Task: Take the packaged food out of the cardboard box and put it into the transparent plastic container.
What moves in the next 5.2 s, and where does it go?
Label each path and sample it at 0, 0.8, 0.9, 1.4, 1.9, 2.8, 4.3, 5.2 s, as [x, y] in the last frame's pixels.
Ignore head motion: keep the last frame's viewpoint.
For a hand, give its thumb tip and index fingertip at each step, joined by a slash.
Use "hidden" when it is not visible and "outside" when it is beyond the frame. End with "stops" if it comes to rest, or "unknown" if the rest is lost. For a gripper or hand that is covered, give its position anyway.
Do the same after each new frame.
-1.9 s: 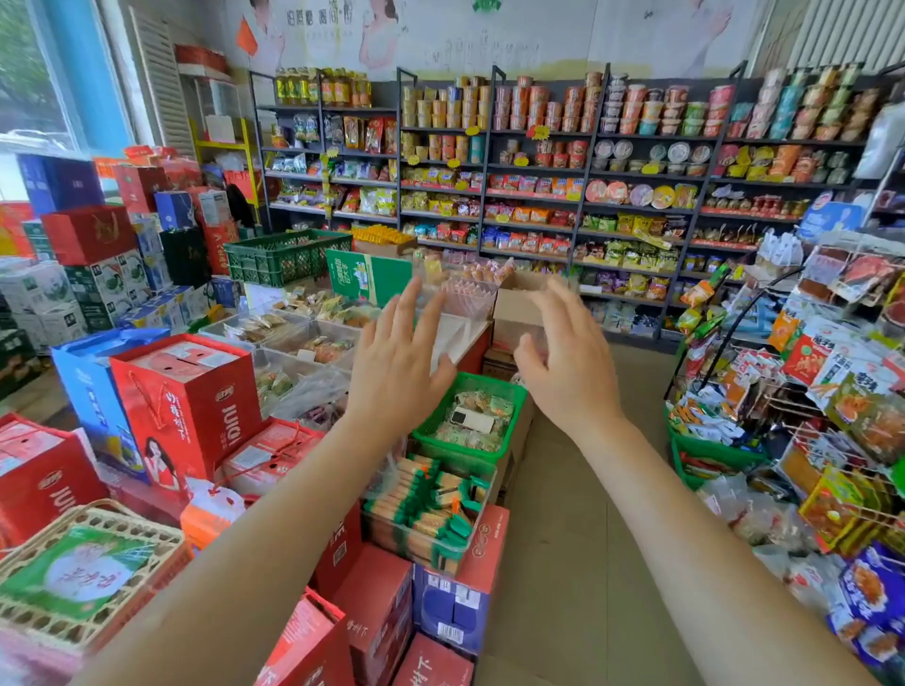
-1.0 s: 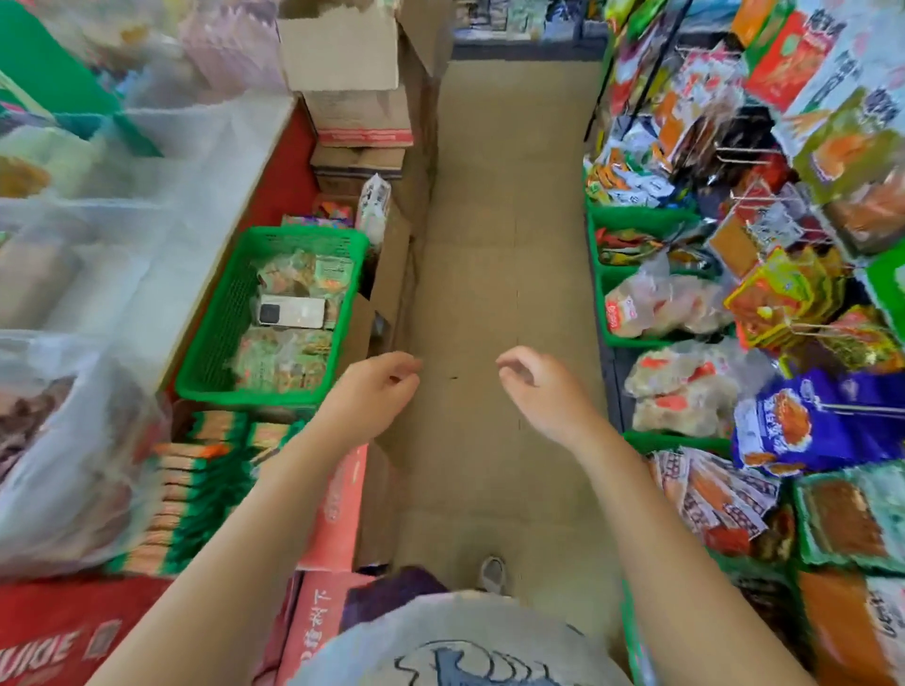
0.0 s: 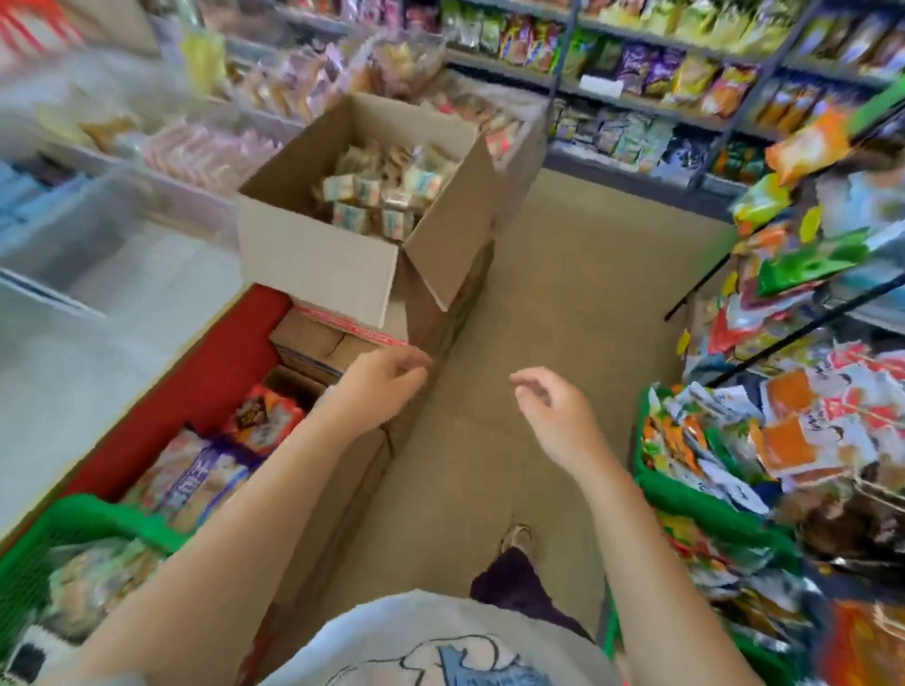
wrapped cake packet with green label: hidden [420, 176] [419, 189] [392, 138] [346, 143] [119, 261] hidden hidden
wrapped cake packet with green label: hidden [400, 198] [406, 206] [367, 161] [294, 147] hidden hidden hidden
left hand: [421, 369]/[433, 361] [403, 202]/[378, 183] [410, 216]/[397, 184] [360, 144]/[356, 162] [298, 144]/[316, 138] [110, 321]/[82, 312] [199, 208]/[191, 206] [152, 272]/[113, 262]
right hand: [518, 387]/[505, 378] [425, 172]/[416, 167] [420, 184]/[411, 166] [388, 125]/[382, 135] [351, 121]/[334, 137] [131, 261]/[106, 256] [212, 144]/[199, 150] [189, 123]/[187, 118]

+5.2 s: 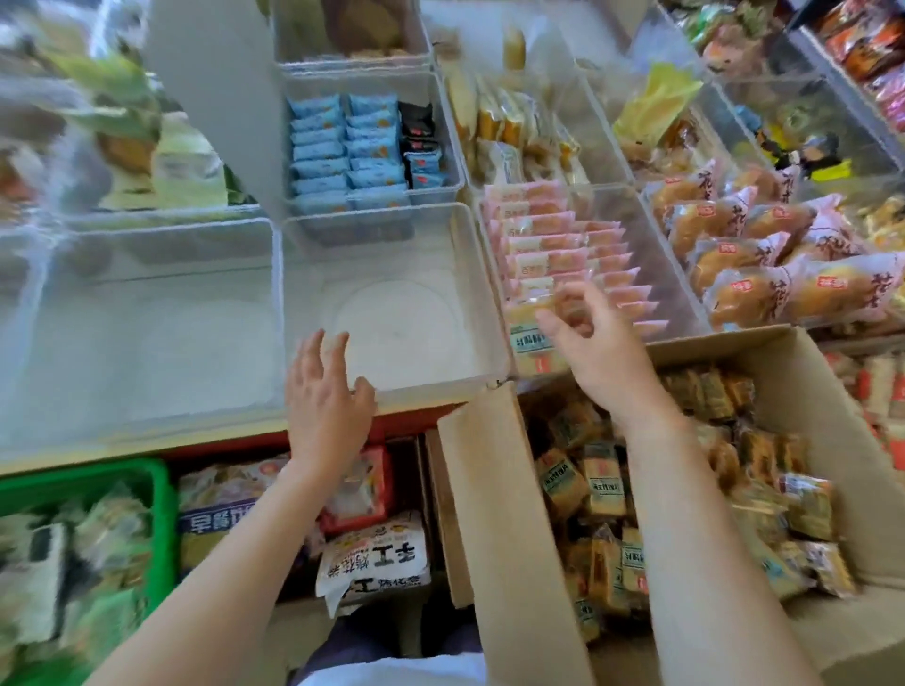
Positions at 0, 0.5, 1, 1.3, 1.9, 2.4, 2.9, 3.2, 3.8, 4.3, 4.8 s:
wrapped cake packet with green label: [534, 337] [339, 379] [342, 378] [355, 361] [355, 361] [355, 361] [365, 352] [363, 373] [354, 376] [347, 378] [347, 378]
wrapped cake packet with green label: hidden hidden hidden hidden [549, 468] [565, 357] [399, 319] [389, 332] [339, 361] stops
left hand: [360, 378]/[342, 335] [289, 389]/[279, 352] [295, 388]/[282, 351] [352, 378]/[344, 349] [529, 431]/[524, 363] [410, 351]/[415, 331] [350, 351]/[359, 337] [351, 359]/[354, 350] [358, 374]/[359, 374] [420, 344]/[428, 341] [540, 398]/[555, 355]
right hand: [539, 306]/[547, 289] [340, 376]/[337, 368] [349, 373]/[335, 369] [389, 338]/[373, 328] [552, 477]/[569, 454] [573, 342]/[556, 348] [406, 320]/[408, 303] [395, 337]/[396, 318] [364, 356]/[343, 352] [448, 321]/[424, 310] [590, 494]/[608, 475]

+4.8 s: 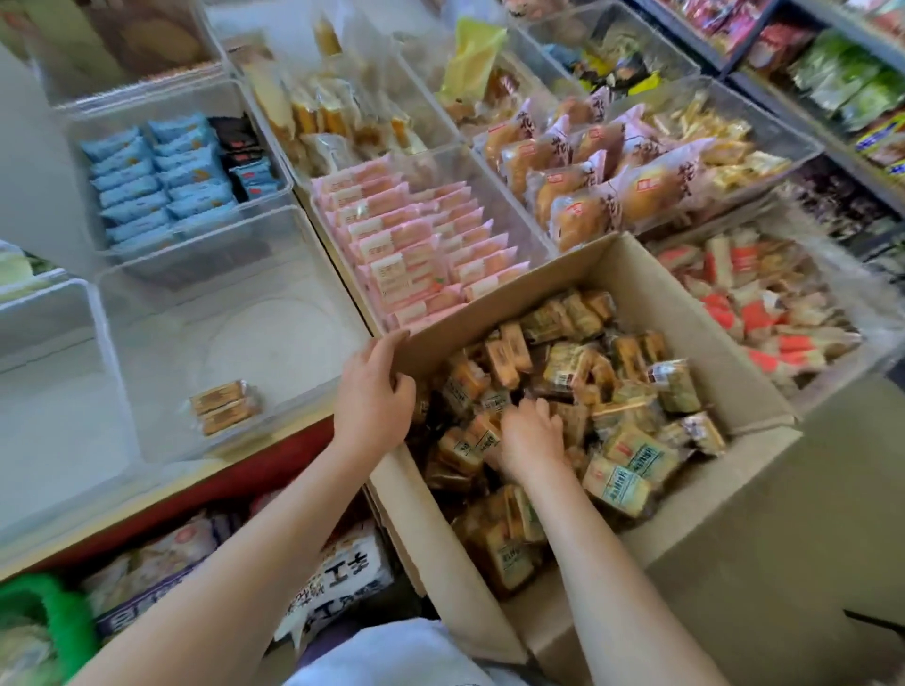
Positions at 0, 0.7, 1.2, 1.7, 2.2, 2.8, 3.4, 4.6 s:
wrapped cake packet with green label: [485, 431] [223, 338] [213, 386] [214, 358] [214, 358] [214, 358] [226, 355] [213, 379]
wrapped cake packet with green label: hidden hidden hidden hidden [561, 362] [402, 317] [274, 327] [209, 364]
left hand: [401, 372]/[403, 326] [168, 417]/[132, 390] [170, 422]/[137, 390] [314, 360]/[304, 326] [433, 362]/[419, 312] [371, 309]/[372, 287] [200, 362]/[205, 343] [225, 395]/[219, 388]
right hand: [491, 443]/[506, 420] [219, 343]/[224, 323] [222, 377]/[211, 376] [370, 307]/[349, 304] [532, 383]/[571, 341] [418, 278]/[375, 306] [267, 332]/[284, 322] [219, 347]/[205, 338]

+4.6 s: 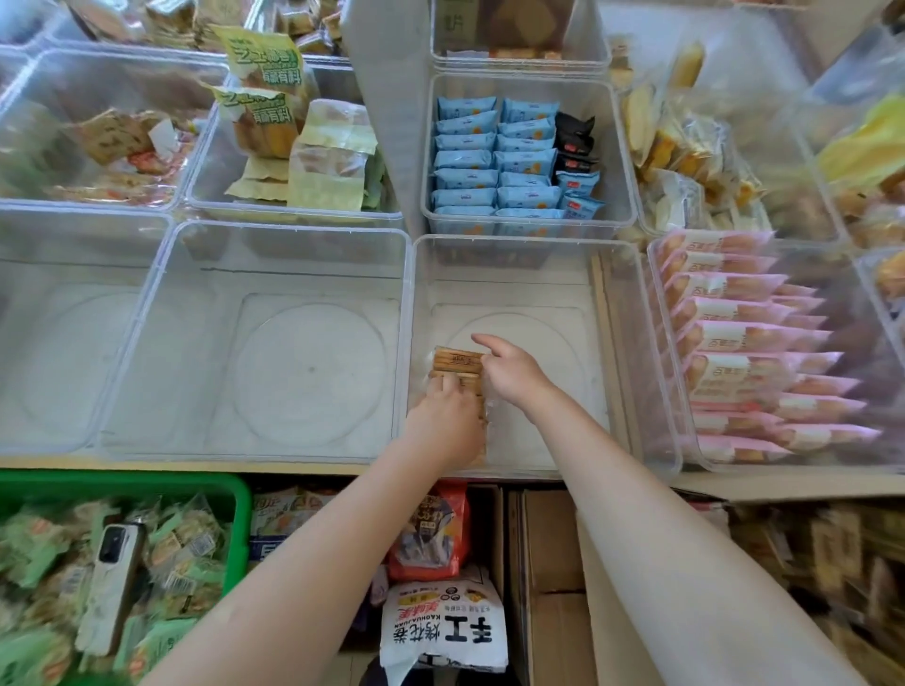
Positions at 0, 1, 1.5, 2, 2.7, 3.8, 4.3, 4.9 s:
wrapped cake packet with green label: hidden [750, 557] [718, 585] [869, 580] [498, 332] [453, 340] stops
wrapped cake packet with green label: hidden hidden hidden hidden hidden hidden [759, 578] [854, 572]
left hand: [476, 412]/[462, 395] [726, 539]/[722, 492] [732, 534]/[727, 494] [738, 535]/[727, 503] [423, 395]/[399, 341] [547, 423]/[527, 372] [728, 552]/[745, 498] [771, 540]/[745, 478]
right hand: [487, 356]/[470, 336] [770, 563]/[809, 521] [724, 582]/[729, 561] outside/[875, 548] [516, 346]/[511, 320] [797, 486]/[774, 463] [736, 597]/[797, 588] [813, 591]/[873, 574]

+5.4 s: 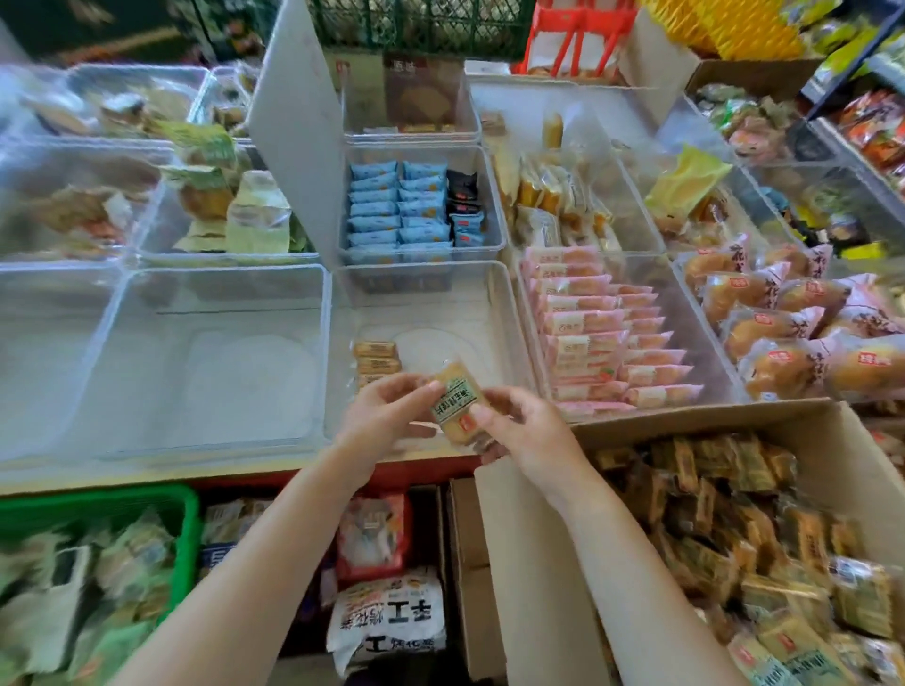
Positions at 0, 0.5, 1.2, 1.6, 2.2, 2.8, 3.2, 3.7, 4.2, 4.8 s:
wrapped cake packet with green label: [457, 403] [409, 326] [370, 336] stops
wrapped cake packet with green label: hidden hidden hidden hidden [678, 641] [612, 499] [430, 370] [389, 308] [376, 321] [378, 321]
left hand: [441, 386]/[442, 386] [333, 368]/[326, 356] [335, 366]/[324, 352] [342, 377]/[308, 346] [582, 472]/[578, 407] [622, 462]/[617, 448] [394, 364]/[386, 357] [332, 381]/[323, 393] [333, 380]/[322, 380] [615, 446]/[629, 414]
right hand: [472, 404]/[473, 394] [417, 336]/[420, 320] [381, 330]/[382, 317] [414, 375]/[400, 369] [696, 623]/[708, 605] [635, 450]/[634, 450] [449, 373]/[453, 365] [398, 307]/[396, 289] [394, 325]/[388, 317] [670, 501]/[670, 485]

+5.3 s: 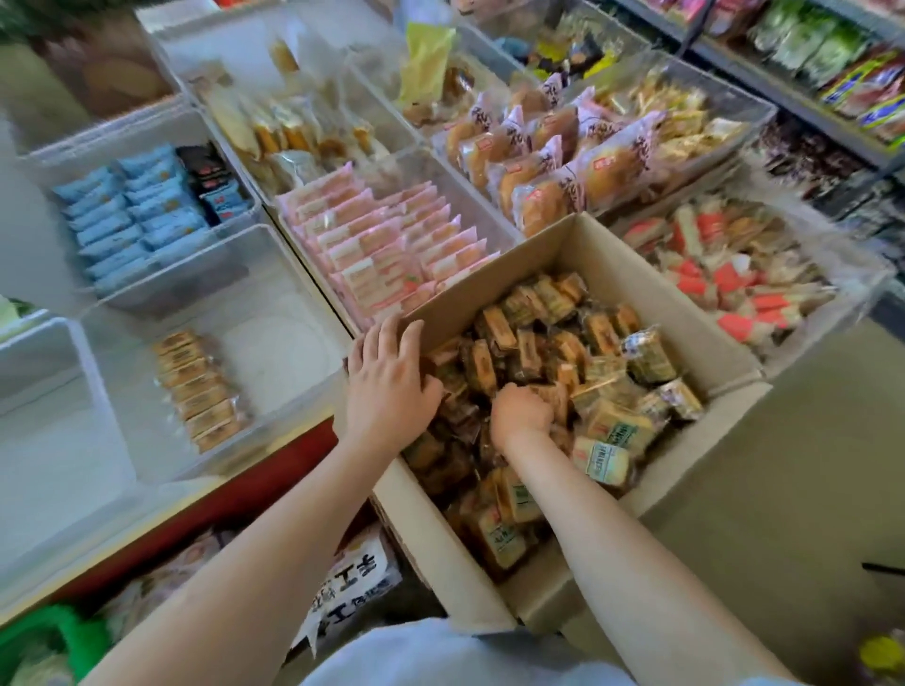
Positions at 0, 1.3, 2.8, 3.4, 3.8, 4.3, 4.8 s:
wrapped cake packet with green label: hidden hidden [383, 401] [243, 385] [243, 399] [268, 383] [268, 383]
left hand: [429, 371]/[415, 319] [205, 424]/[225, 443] [371, 394]/[367, 359] [192, 454]/[204, 444] [192, 447]/[209, 443] [443, 378]/[452, 365] [495, 395]/[498, 387]
right hand: [509, 417]/[516, 399] [280, 403]/[269, 417] [395, 390]/[389, 371] [264, 373]/[253, 369] [251, 380]/[250, 375] [564, 384]/[569, 373] [547, 407]/[555, 395]

